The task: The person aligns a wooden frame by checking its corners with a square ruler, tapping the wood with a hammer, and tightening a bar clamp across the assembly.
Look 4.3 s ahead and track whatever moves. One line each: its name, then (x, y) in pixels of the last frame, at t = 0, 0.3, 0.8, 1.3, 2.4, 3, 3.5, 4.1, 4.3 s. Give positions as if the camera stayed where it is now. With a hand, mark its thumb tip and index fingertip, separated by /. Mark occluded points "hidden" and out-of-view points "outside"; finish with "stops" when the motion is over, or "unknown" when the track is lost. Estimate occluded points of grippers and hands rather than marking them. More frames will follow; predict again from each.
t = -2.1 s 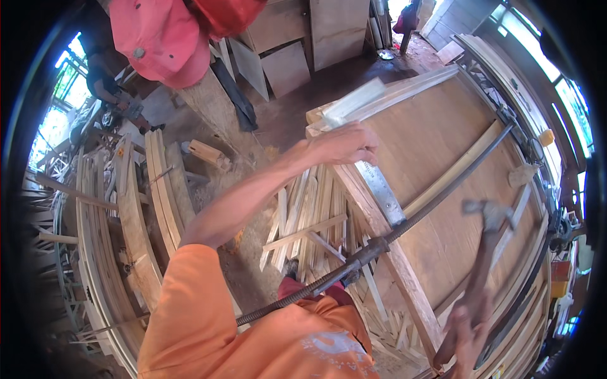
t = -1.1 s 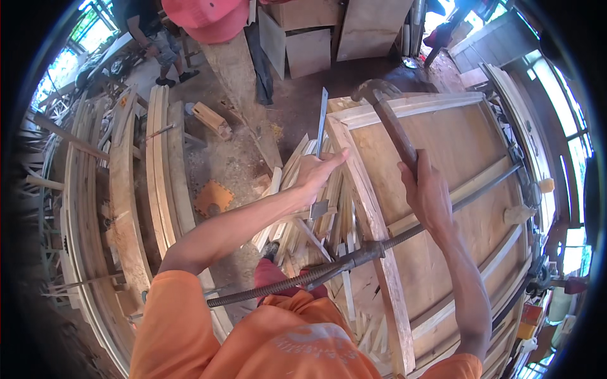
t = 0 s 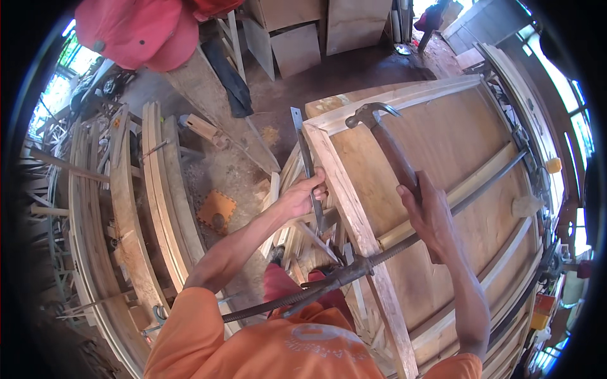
claw hammer with wooden handle: (399, 163) (400, 170) (459, 299) (450, 267) (483, 285) stops
metal L-shaped square ruler: (307, 163) (308, 155) (305, 162) (285, 151) (426, 167) stops
rectangular wooden frame: (446, 208) (445, 214) (445, 233) (445, 233) (445, 233) (433, 254) (442, 241) (445, 226) (440, 227)
left hand: (319, 165)/(320, 173) (321, 167)/(321, 174) (322, 155)/(323, 163) (309, 171)/(299, 172) (365, 159)/(348, 128) (315, 157)/(319, 154) (332, 156)/(332, 158) (337, 210)/(354, 170) (339, 210)/(348, 172)
right hand: (403, 186)/(414, 186) (397, 201)/(409, 200) (440, 305)/(439, 305) (443, 283)/(451, 280) (367, 337)/(356, 326) (396, 365)/(388, 345) (401, 358)/(388, 343) (387, 337)/(423, 341) (393, 337)/(424, 342)

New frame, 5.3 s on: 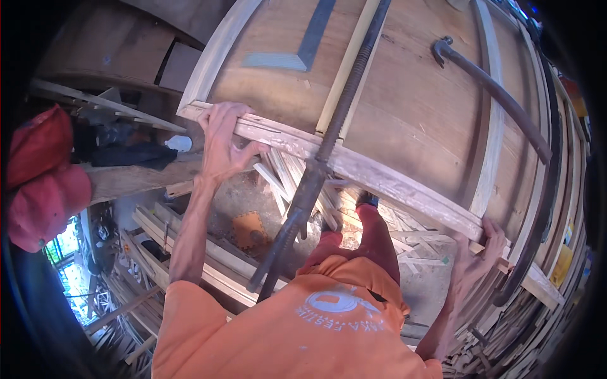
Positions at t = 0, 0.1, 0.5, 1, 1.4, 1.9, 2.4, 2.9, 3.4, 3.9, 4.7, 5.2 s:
claw hammer with wooden handle: (497, 92) (497, 92) (497, 92) (479, 73) (470, 6) (226, 43) (228, 52) outside (455, 92) (464, 117) stops
long threaded metal bar clamp: (325, 150) (325, 150) (325, 150) (325, 150) (325, 150) (325, 150) (325, 150) (325, 150) (325, 150) (334, 120) (333, 122) (310, 146)
rectangular wooden frame: (394, 81) (395, 78) (396, 74) (395, 61) (395, 61) (399, 54) (398, 51) (394, 60) stops
left hand: (273, 147)/(248, 111) (275, 143)/(250, 107) (274, 140)/(251, 105) (251, 141)/(203, 115) (224, 83)/(212, 112) (243, 91)/(241, 103) (245, 96)/(247, 103) (246, 90)/(236, 102) (228, 130)/(250, 127) (326, 219)/(294, 201) (295, 70)/(278, 66) (301, 214)/(276, 208)
right hand: (454, 228)/(485, 215) (457, 227)/(487, 215) (475, 218)/(506, 205) (490, 88)/(491, 72) (482, 24)/(480, 39) (241, 40)/(256, 27) (242, 47)/(252, 38) outside/(407, 2) (457, 103)/(469, 95) (321, 208)/(313, 189) (321, 190)/(297, 209) (300, 194)/(288, 218)

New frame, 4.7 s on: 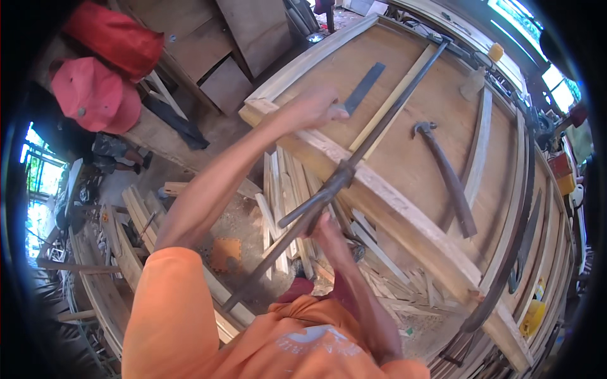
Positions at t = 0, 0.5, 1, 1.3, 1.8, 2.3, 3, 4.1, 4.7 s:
long threaded metal bar clamp: (353, 161) (335, 171) (346, 162) (348, 160) (352, 158) (348, 193) (343, 190) (331, 191) (347, 184)
left hand: (346, 112)/(334, 107) (318, 212)/(300, 202) (313, 206)/(296, 205) (311, 203)/(293, 204) (292, 183)/(302, 202) (338, 209)/(333, 218) (331, 230)/(335, 240) (291, 199)/(299, 194) (315, 238)/(309, 234)
right hand: (330, 209)/(304, 222) (311, 210)/(293, 229) (312, 211)/(295, 235) (312, 211)/(304, 236) (346, 200)/(322, 224) (302, 188)/(326, 203) (304, 217)/(299, 232) (353, 228)/(333, 232) (309, 230)/(308, 222)

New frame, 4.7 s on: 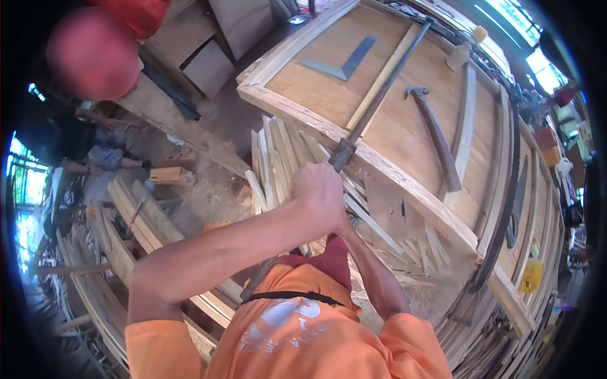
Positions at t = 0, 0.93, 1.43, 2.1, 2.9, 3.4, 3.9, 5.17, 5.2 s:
metal L-shaped square ruler: (352, 64) (352, 64) (352, 64) (330, 64) (279, 95) (295, 107) (298, 106) (291, 103) (291, 103)
left hand: (326, 192)/(319, 189) (320, 178)/(324, 192) (292, 100)/(293, 102) (313, 71)/(310, 65) (240, 88)/(261, 79) (262, 95)/(287, 89) (280, 96)/(288, 92) (274, 92)/(284, 93) (273, 92)/(284, 93)
right hand: (313, 191)/(310, 184) (297, 194)/(298, 194) (372, 206)/(366, 186) (432, 193)/(421, 187) (405, 202)/(399, 194) (409, 189)/(403, 184) (374, 138)/(369, 138) stops

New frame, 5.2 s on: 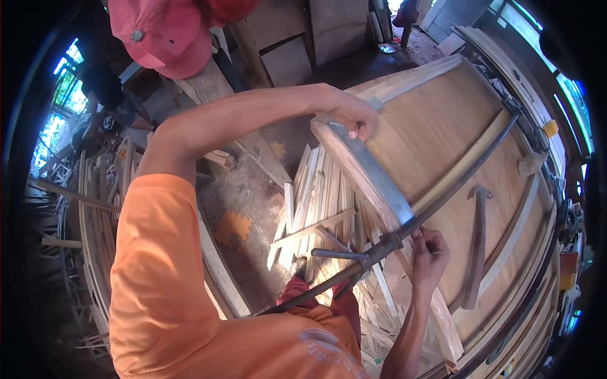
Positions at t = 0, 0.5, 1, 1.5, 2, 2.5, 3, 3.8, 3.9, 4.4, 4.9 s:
metal L-shaped square ruler: (360, 156) (364, 162) (360, 149) (368, 149) (361, 146) (369, 149) (356, 143) (340, 130) (340, 129) (350, 150) (367, 158)
left hand: (347, 135)/(357, 141) (353, 136)/(359, 135) (342, 131)/(345, 124) (360, 125)/(338, 100) (340, 122)/(324, 103) (365, 114)/(350, 110) (350, 107)/(342, 106) (327, 91)/(327, 91) (327, 93)/(330, 92) (336, 104)/(329, 101) (339, 107)/(330, 103)
right hand: (419, 229)/(418, 228) (441, 222)/(438, 220) (370, 117)/(383, 97) (376, 118)/(394, 100) (375, 123)/(396, 104) (371, 123)/(391, 107) (364, 107)/(392, 99) (444, 246)/(450, 236) (447, 248)/(451, 239) (431, 241)/(430, 230) (418, 236)/(417, 223)

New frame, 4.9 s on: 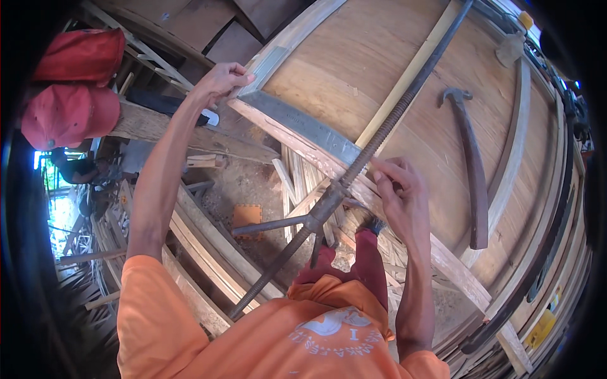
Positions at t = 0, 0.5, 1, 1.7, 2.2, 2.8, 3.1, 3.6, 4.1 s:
metal L-shaped square ruler: (280, 112) (280, 112) (278, 111) (282, 111) (282, 110) (279, 116) (278, 114) (291, 105) (296, 102)
left hand: (256, 74)/(250, 74) (255, 76)/(249, 73) (255, 77)/(248, 74) (259, 83)/(256, 75) (256, 83)/(254, 76) (251, 81)/(250, 76) (254, 83)/(254, 77) (273, 82)/(272, 75) (279, 81)/(273, 69)
right hand: (381, 173)/(375, 158) (331, 116)/(340, 115) (329, 138)/(338, 131) (335, 137)/(346, 135) (323, 123)/(345, 132) (324, 139)/(342, 138) (324, 143)/(347, 139) (330, 172)/(346, 139) (335, 169)/(348, 136)

